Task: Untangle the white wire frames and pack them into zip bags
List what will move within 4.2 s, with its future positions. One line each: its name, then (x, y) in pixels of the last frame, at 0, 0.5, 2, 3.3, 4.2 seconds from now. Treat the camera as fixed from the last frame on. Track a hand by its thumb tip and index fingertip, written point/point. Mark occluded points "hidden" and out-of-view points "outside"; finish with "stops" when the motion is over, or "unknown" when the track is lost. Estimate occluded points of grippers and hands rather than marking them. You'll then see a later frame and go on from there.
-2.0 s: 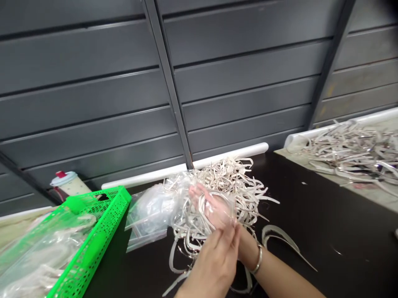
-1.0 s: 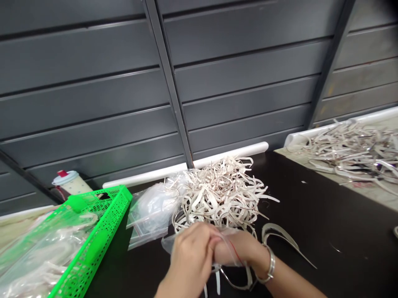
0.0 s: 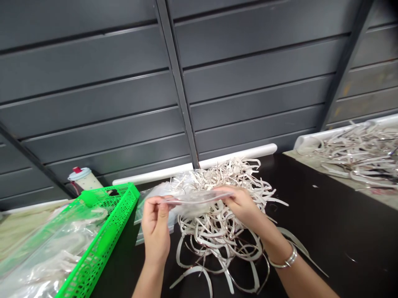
clear zip bag: (194, 203) (207, 210) (203, 207) (206, 203) (204, 208)
bundle of white wire frames: (196, 207) (207, 213) (203, 210) (208, 206) (206, 211)
left hand: (165, 200)/(165, 203) (186, 201)/(186, 209) (192, 207)/(191, 204) (182, 196)/(184, 201) (172, 196)/(175, 205)
right hand: (218, 196)/(209, 198) (226, 218)/(221, 210) (214, 206)/(212, 211) (229, 201)/(224, 197) (222, 214)/(214, 200)

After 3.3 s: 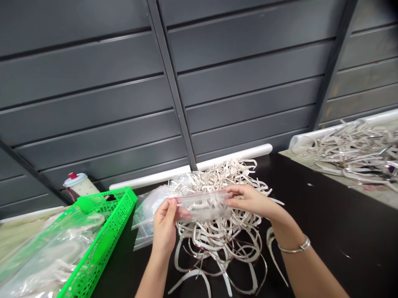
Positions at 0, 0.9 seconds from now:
left hand: (178, 200)/(180, 205) (168, 200)/(171, 208)
right hand: (225, 202)/(220, 199) (218, 216)/(210, 202)

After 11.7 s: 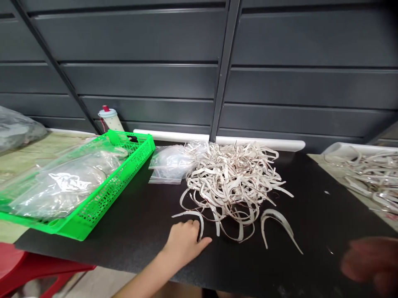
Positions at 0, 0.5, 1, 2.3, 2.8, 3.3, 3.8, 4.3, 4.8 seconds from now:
bunch of white wire frames: (196, 214) (171, 228) (204, 214) (202, 192) (179, 181) (172, 176) (168, 176) (187, 183) (191, 183)
curved white wire frame: hidden hidden hidden hidden hidden (180, 199) (171, 211) (219, 188) hidden
left hand: (204, 234)/(196, 234) (173, 249)/(171, 261) (204, 240)/(203, 229) (193, 194)/(198, 199) (177, 178)/(175, 180) (168, 175)/(168, 175) (162, 174)/(163, 173) (181, 183)/(187, 181) (188, 184)/(196, 185)

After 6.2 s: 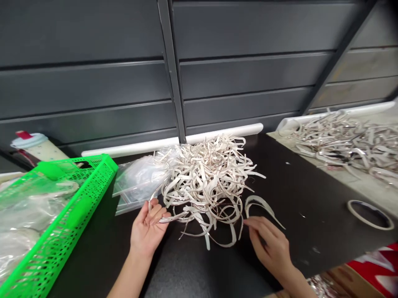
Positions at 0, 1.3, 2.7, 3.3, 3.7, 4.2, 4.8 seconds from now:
bunch of white wire frames: (155, 203) (164, 211) (150, 205) (154, 185) (168, 153) (195, 177) (161, 162)
curved white wire frame: hidden hidden hidden (204, 152) (238, 168) (205, 184) hidden
left hand: (152, 203)/(149, 206) (150, 221)/(171, 215) (149, 207)/(147, 217) (150, 197)/(155, 195) (167, 162)/(174, 164) (212, 195)/(208, 176) (162, 171)/(160, 167)
right hand: (253, 228)/(244, 225) (182, 231)/(181, 241) (211, 168)/(210, 173) (209, 159)/(212, 163) (223, 151)/(213, 151) (202, 168)/(194, 163) (221, 153)/(213, 153)

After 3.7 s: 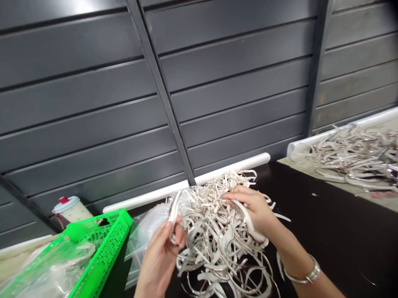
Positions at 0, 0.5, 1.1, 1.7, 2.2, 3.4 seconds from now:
bunch of white wire frames: (175, 211) (202, 237) (169, 223) (190, 224) (200, 224) (209, 226)
curved white wire frame: (248, 219) (214, 244) hidden hidden hidden hidden
left hand: (173, 222)/(181, 222) (221, 261)/(217, 233) (170, 233)/(167, 228) (185, 239)/(201, 246) (209, 252)/(213, 263) (211, 262)/(222, 262)
right hand: (227, 200)/(219, 201) (208, 225)/(201, 219) (224, 205)/(217, 205) (211, 221)/(213, 227) (201, 233)/(206, 237) (201, 241)/(182, 247)

